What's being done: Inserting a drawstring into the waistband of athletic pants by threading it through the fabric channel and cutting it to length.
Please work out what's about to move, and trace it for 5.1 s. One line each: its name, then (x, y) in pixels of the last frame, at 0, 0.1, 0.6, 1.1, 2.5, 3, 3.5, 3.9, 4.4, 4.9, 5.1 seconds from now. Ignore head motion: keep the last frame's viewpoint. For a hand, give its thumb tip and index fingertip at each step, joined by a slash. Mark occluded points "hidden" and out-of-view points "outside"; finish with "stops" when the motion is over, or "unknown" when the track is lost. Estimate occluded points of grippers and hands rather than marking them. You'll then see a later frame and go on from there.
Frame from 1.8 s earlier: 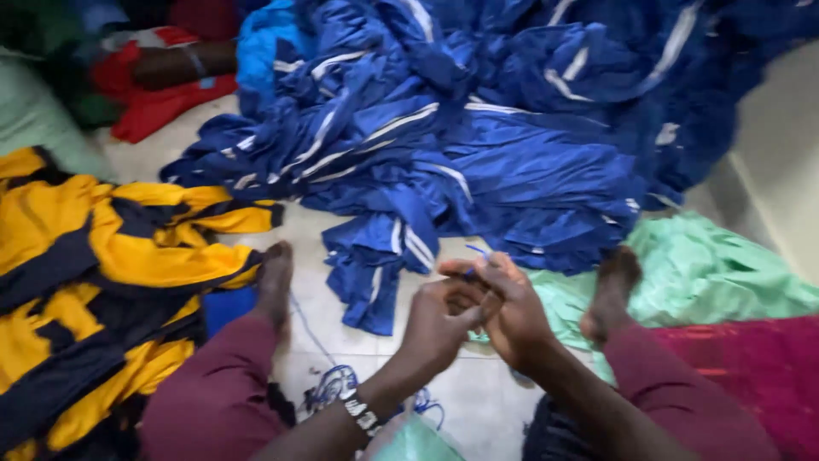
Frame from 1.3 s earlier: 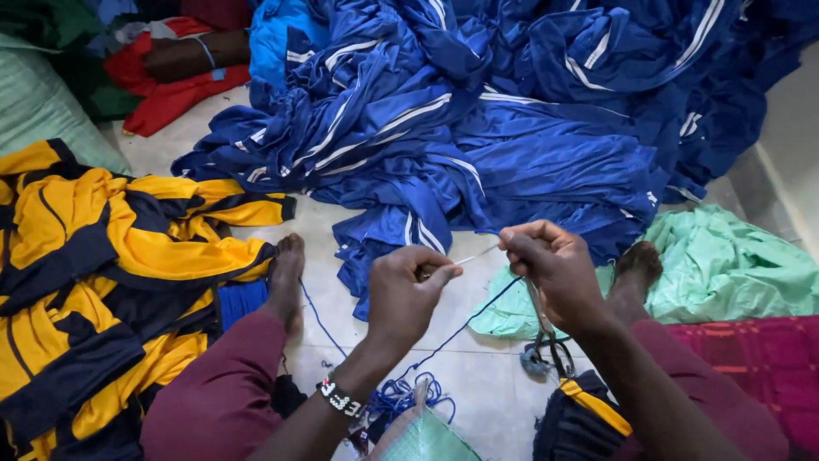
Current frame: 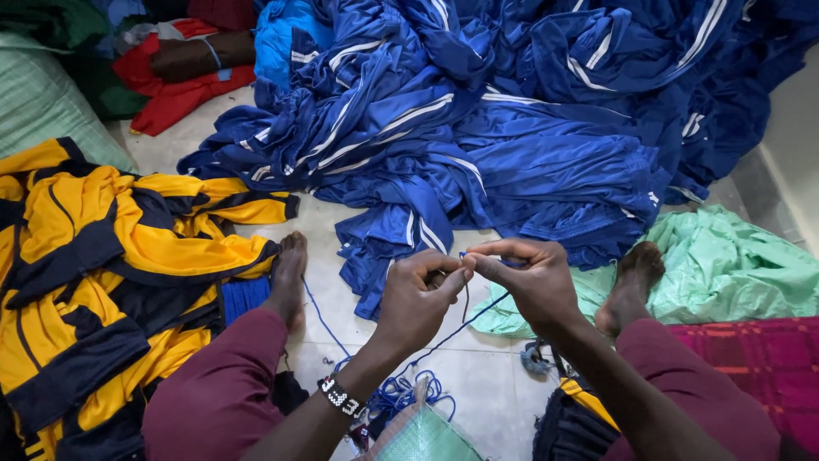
thin metal threading needle: (466, 295) (465, 295) (461, 310) hidden hidden (448, 329) (445, 312) (442, 299) (439, 282) (429, 277) (430, 292)
left hand: (462, 276)/(468, 269) (460, 277)/(467, 269) (459, 276)/(466, 278) (463, 280)/(464, 296) (492, 270)/(488, 250) (475, 280)/(484, 260) (470, 271)/(480, 269) (473, 274)/(475, 265) (454, 267)/(458, 259) (447, 260)/(450, 256) (440, 258)/(445, 255)
right hand: (463, 266)/(469, 249) (463, 267)/(467, 250) (468, 274)/(469, 271) (477, 281)/(473, 281) (497, 257)/(501, 253) (571, 210)/(570, 211) (505, 263)/(497, 247) (474, 290)/(469, 288) (469, 287)/(468, 287) (478, 279)/(478, 279) (491, 274)/(486, 252)

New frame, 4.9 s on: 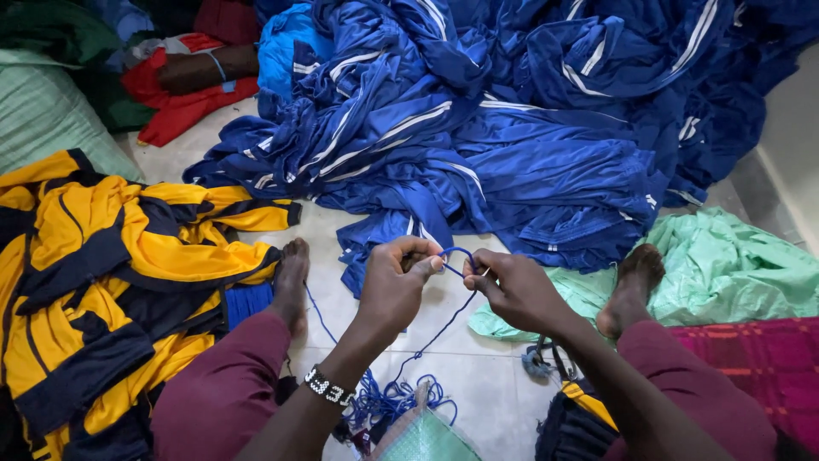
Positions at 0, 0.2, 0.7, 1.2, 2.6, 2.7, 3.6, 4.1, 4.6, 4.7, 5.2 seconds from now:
blue track pants with white stripes: (371, 141) (371, 141) (371, 141) (371, 141) (357, 114) (354, 121) (482, 231) (491, 261) (479, 295) (478, 292) (468, 296)
blue drawstring cord: (390, 394) (387, 398) (391, 395) (393, 394) (396, 334) (396, 343) (401, 412) (400, 406) (369, 389) (365, 388) (379, 402)
thin metal threading needle: (422, 279) (423, 294) hidden hidden hidden hidden (597, 169) (555, 207) (619, 307) (609, 329) (534, 252)
left hand: (440, 262)/(443, 258) (433, 260)/(438, 257) (443, 278)/(450, 276) (458, 291)/(465, 293) (314, 125)/(312, 120) (325, 116)/(319, 116) (326, 209)/(355, 204) (457, 342)/(499, 294) (507, 382)/(520, 337) (507, 384)/(523, 340) (455, 308)/(496, 258)
right hand: (471, 280)/(472, 281) (485, 275)/(480, 254) (460, 280)/(458, 276) (459, 270)/(443, 281) (512, 268)/(508, 299) (503, 250)/(499, 276) (587, 215)/(602, 225) (568, 254)/(569, 248) (584, 361)/(590, 328) (605, 385)/(614, 323) (603, 232)/(592, 280)

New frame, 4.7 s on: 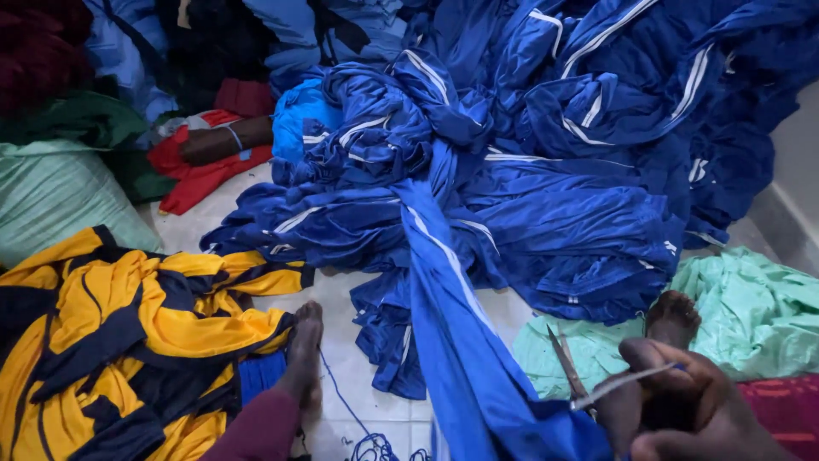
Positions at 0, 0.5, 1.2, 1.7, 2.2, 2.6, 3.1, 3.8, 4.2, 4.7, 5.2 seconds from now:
blue track pants with white stripes: (480, 352) (468, 361) (453, 397) (468, 397) (477, 403) (494, 396) (493, 348) (493, 377) (510, 381) (527, 348) (514, 392)
blue drawstring cord: (377, 447) outside outside outside outside outside outside outside outside outside outside
thin metal threading needle: (621, 382) (540, 302) (496, 334) (499, 340) (507, 348) hidden hidden hidden hidden hidden hidden
left hand: (520, 442)/(534, 394) (462, 362)/(501, 311) (461, 373)/(507, 321) (468, 375)/(518, 328) (478, 359)/(520, 335) (490, 357)/(514, 318) (438, 302)/(484, 282) (491, 327)/(496, 319) (508, 336)/(508, 326) (461, 327)/(496, 306) (495, 342)/(501, 334)
right hand: (621, 443)/(626, 376) (606, 281)/(600, 330) (534, 315)/(554, 360) (529, 317)/(545, 360) (522, 334)/(539, 337) (506, 342)/(492, 333) (552, 288)/(546, 291) (521, 322)/(528, 320) (522, 317)/(533, 324) (541, 301)/(540, 295) (487, 338)/(482, 307)

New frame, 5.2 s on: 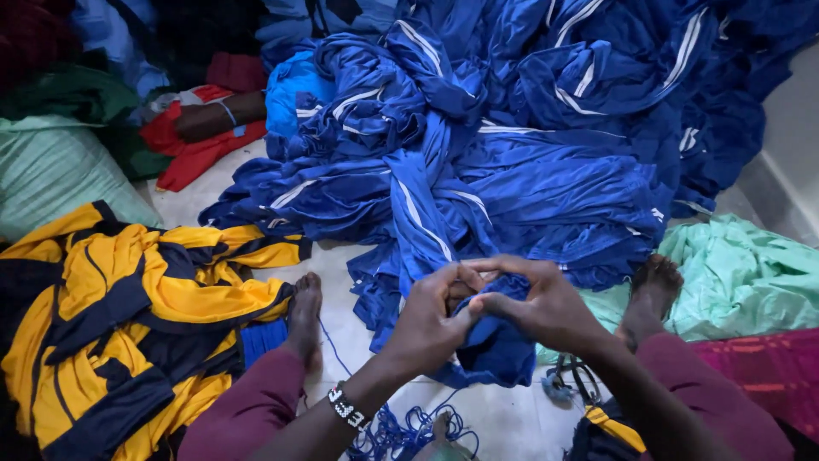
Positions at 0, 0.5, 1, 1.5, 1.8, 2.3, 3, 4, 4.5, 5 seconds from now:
blue track pants with white stripes: (489, 339) (492, 323) (496, 310) (497, 330) (502, 333) (505, 310) (503, 336) (504, 348) (527, 314) (501, 346)
blue drawstring cord: (403, 433) (405, 430) (406, 433) (405, 428) (413, 427) (410, 428) (417, 427) (430, 431) (425, 431) (415, 429)
left hand: (479, 307)/(484, 299) (484, 298)/(493, 296) (490, 289)/(471, 314) (487, 302)/(491, 301) (491, 306)/(492, 295) (448, 298)/(476, 278) (506, 317)/(508, 314) (498, 327)/(499, 330) (488, 292)/(484, 318) (497, 313)/(493, 314)
right hand: (471, 302)/(466, 274) (499, 271)/(500, 271) (549, 249)/(532, 277) (507, 318)/(510, 294) (499, 297)/(503, 288) (580, 263)/(578, 273) (526, 294)/(529, 301) (506, 292)/(512, 314) (616, 257)/(597, 279) (517, 308)/(523, 311)

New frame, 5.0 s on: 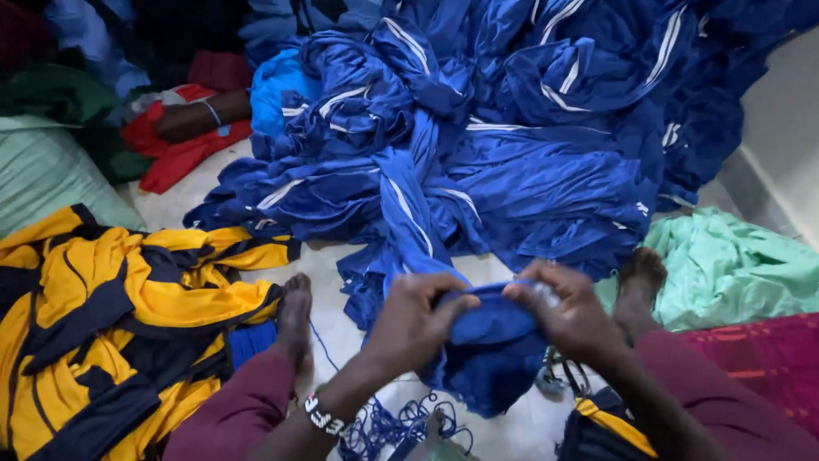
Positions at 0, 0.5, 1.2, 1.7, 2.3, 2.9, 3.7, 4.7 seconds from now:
blue track pants with white stripes: (486, 339) (491, 345) (487, 355) (505, 320) (502, 344) (505, 288) (496, 332) (500, 328)
blue drawstring cord: (403, 425) (412, 423) (408, 426) (404, 424) (429, 425) (408, 429) (402, 435) (402, 423)
left hand: (482, 307)/(478, 307) (483, 317)/(489, 308) (484, 317)/(485, 317) (445, 321)/(486, 298) (508, 305)/(490, 330) (469, 269)/(460, 306) (461, 301)/(478, 288) (469, 297)/(471, 294)
right hand: (502, 301)/(508, 304) (478, 317)/(478, 296) (486, 304)/(481, 283) (517, 283)/(524, 277) (537, 256)/(497, 287) (588, 247)/(593, 249) (489, 300)/(494, 286) (501, 285)/(506, 275)

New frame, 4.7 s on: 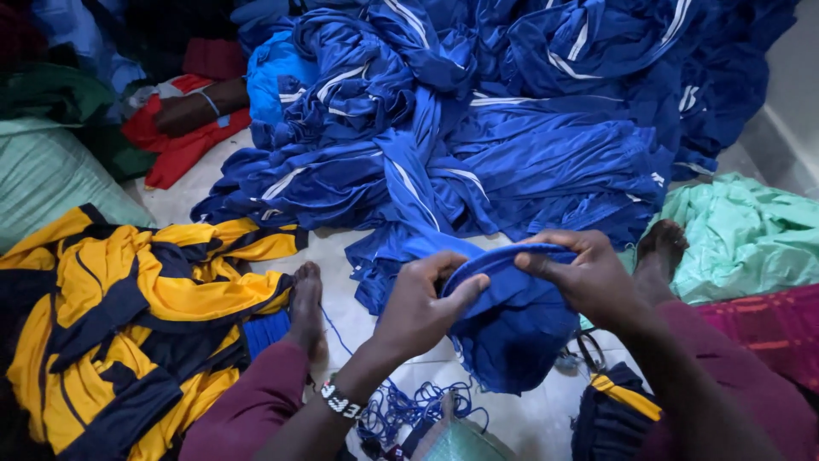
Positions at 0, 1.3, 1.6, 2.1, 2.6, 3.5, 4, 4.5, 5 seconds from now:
blue track pants with white stripes: (509, 314) outside (534, 369) (499, 278) (479, 295) (490, 309) (523, 278) (515, 284) (513, 287)
blue drawstring cord: (412, 410) outside outside (324, 297) (313, 305) (346, 361) (335, 320) (392, 378) (393, 384)
left hand: (478, 283)/(480, 279) outside (516, 293)/(518, 281) (467, 256)/(489, 225) (471, 238)/(477, 237) (488, 260)/(489, 262) (484, 240)/(484, 266) (487, 269)/(487, 259) (481, 267)/(486, 258)

